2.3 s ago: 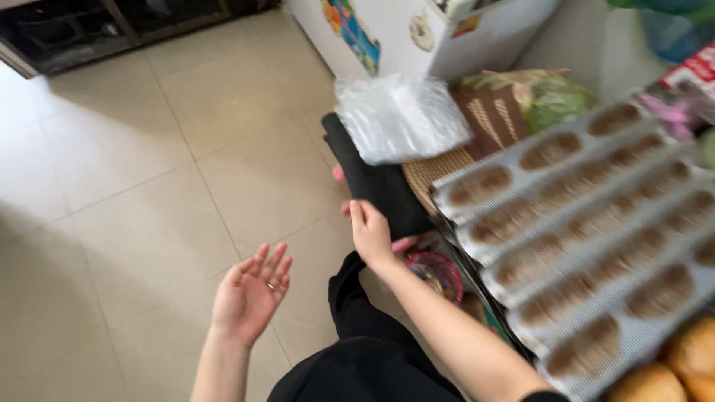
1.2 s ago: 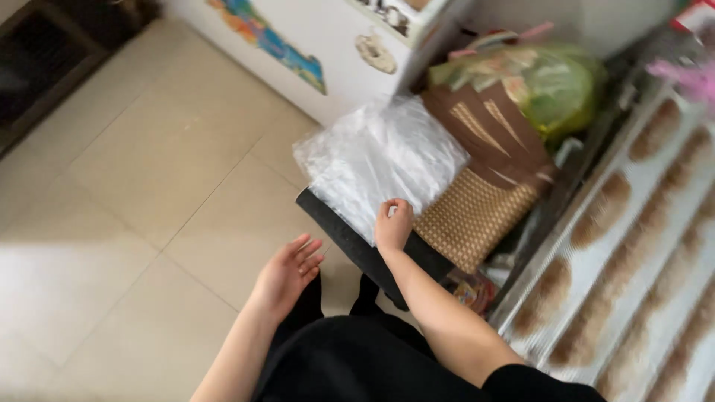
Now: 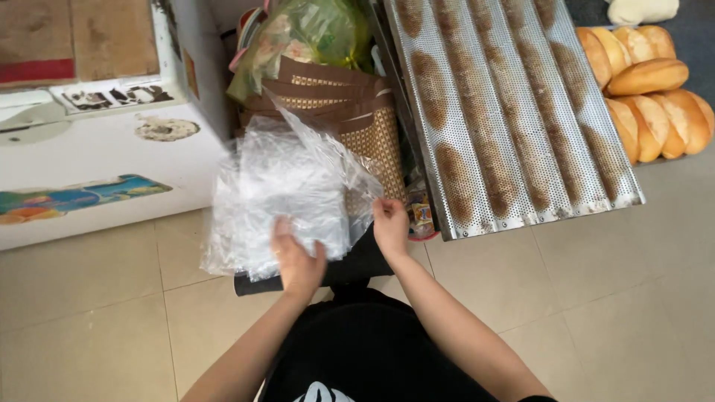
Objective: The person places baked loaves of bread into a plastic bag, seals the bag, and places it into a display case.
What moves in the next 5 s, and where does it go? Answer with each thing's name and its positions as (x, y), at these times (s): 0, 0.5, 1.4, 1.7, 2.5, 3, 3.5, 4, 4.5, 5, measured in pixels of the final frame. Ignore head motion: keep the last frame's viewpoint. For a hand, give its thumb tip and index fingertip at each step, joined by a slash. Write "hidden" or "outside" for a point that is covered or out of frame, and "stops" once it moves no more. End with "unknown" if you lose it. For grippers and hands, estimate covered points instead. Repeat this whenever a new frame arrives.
clear plastic bag: (318, 173) (406, 195) (571, 201) (658, 267) (707, 246) (660, 141) (672, 81) (672, 103) outside (687, 101)
metal tray of bread loaves: (648, 94) (648, 94) (648, 94) (648, 94) (648, 94) (648, 94) (648, 94) (648, 94) (648, 94) (578, 96)
left hand: (316, 244)/(292, 220) (348, 258)/(364, 230) (553, 355)/(536, 267) (609, 301)/(608, 290) (707, 113)/(662, 112) (677, 60)/(644, 40) (669, 190)/(663, 170) (607, 169)/(616, 161) (658, 129)/(666, 118) (628, 126)/(640, 111)
right hand: (377, 200)/(380, 204) (503, 204)/(505, 204) (617, 268)/(598, 253) outside/(701, 295) (652, 336)/(639, 320) (651, 212)/(631, 210) (610, 161)/(598, 168) (626, 168)/(609, 185) (645, 168)/(614, 172) (581, 164)/(575, 161)

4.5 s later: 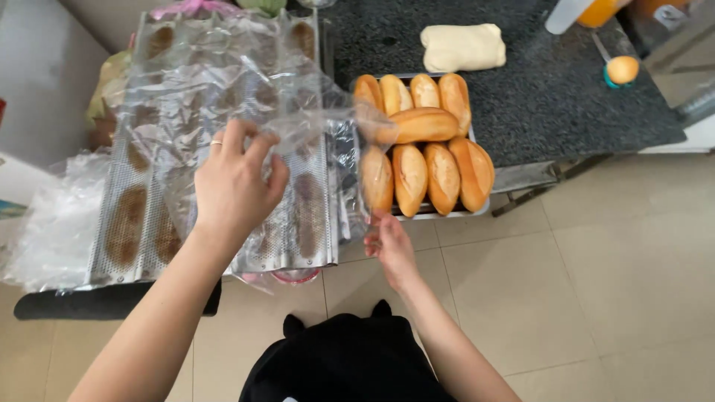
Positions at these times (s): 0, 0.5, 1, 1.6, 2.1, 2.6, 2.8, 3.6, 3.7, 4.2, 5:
clear plastic bag: (251, 151) (250, 125) (256, 107) (271, 90) (285, 66) (272, 81) (281, 73) (276, 76) (272, 77) (258, 78) (230, 98)
metal tray of bread loaves: (422, 143) (404, 134) (404, 134) (511, 185) (453, 243) (414, 212) (419, 210) (418, 196) (410, 192) (399, 183) (392, 188)
left hand: (270, 157)/(274, 144) (264, 153)/(291, 139) (268, 168)/(284, 128) (318, 119)/(342, 83) (323, 114)/(368, 80) (263, 154)/(321, 121) (272, 157)/(298, 134) (268, 156)/(300, 111) (276, 158)/(314, 112) (228, 165)/(269, 122) (240, 214)/(246, 216)
right hand: (387, 213)/(374, 216) (414, 210)/(413, 206) (404, 200)/(408, 197) (559, 276)/(555, 261) (579, 323)/(564, 296) (517, 260)/(495, 235) (519, 259)/(498, 233) (512, 251)/(492, 223) (504, 244)/(486, 216) (484, 233)/(473, 211) (481, 234)/(468, 211)

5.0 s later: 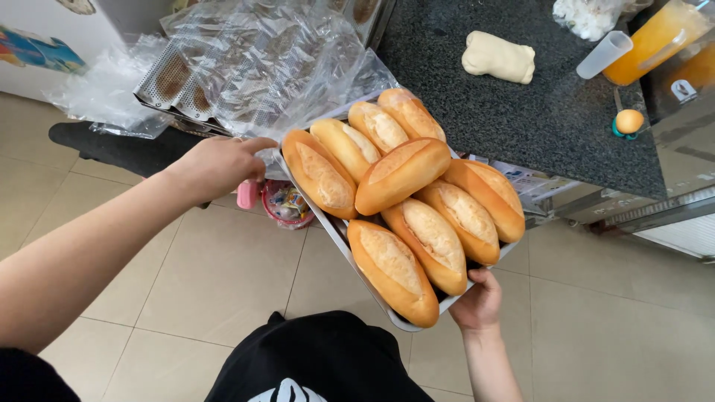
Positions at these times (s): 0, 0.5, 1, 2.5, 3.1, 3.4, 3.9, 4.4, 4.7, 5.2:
clear plastic bag: (279, 73) (282, 62) (295, 71) (173, 226) (50, 267) outside outside outside outside outside
metal tray of bread loaves: (400, 201) (394, 202) (371, 181) (294, 239) (142, 319) (2, 353) outside outside outside outside
left hand: (254, 176)/(259, 180) (313, 129)/(307, 114) (375, 117)/(367, 124) (336, 273)/(345, 259) outside/(27, 326) outside outside outside outside outside
right hand: (471, 274)/(467, 249) (463, 272)/(460, 251) (428, 260)/(429, 253) (359, 322)/(358, 313) (248, 383)/(239, 358) (149, 386)/(137, 364) outside outside outside outside

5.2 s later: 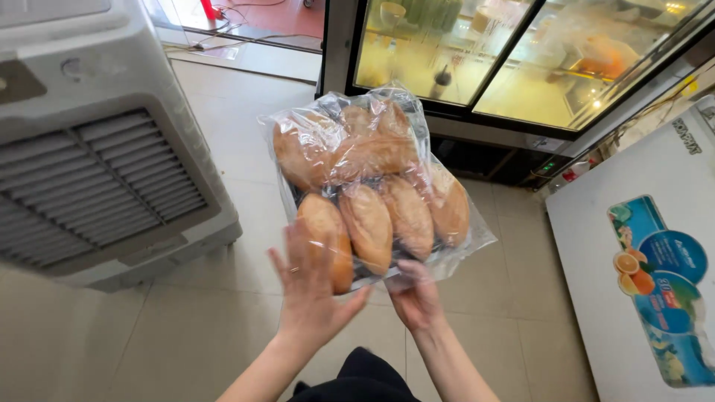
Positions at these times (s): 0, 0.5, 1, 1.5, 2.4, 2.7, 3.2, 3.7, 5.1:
clear plastic bag: (366, 184) (296, 113) (266, 27) outside outside outside outside outside outside
metal tray of bread loaves: (366, 192) (293, 115) (256, 20) outside outside outside outside outside outside
left hand: (373, 293)/(330, 237) (271, 197)/(253, 168) (263, 98)/(227, 73) (232, 4)/(215, 2) outside outside outside outside outside
right hand: (401, 267)/(402, 256) (335, 164)/(330, 157) (287, 59)/(282, 57) outside outside outside outside outside outside

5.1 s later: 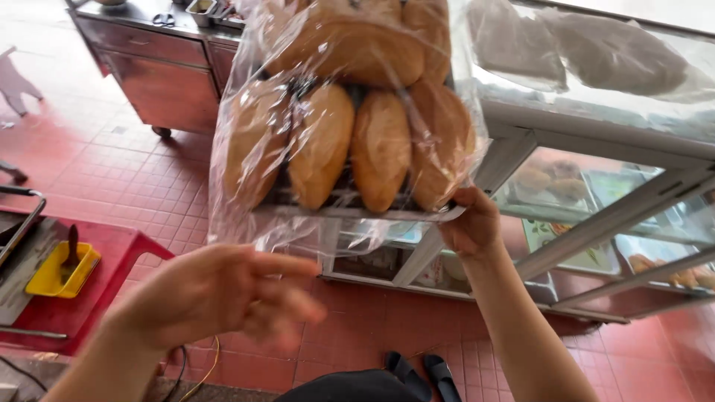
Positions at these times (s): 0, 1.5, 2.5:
clear plastic bag: (349, 112) (439, 25) (432, 58)
metal tray of bread loaves: (352, 100) (440, 22) (426, 58)
left hand: (247, 246)/(307, 271) outside (352, 134)/(343, 102)
right hand: (459, 201)/(442, 162) (510, 75)/(507, 48) (496, 60)/(508, 41)

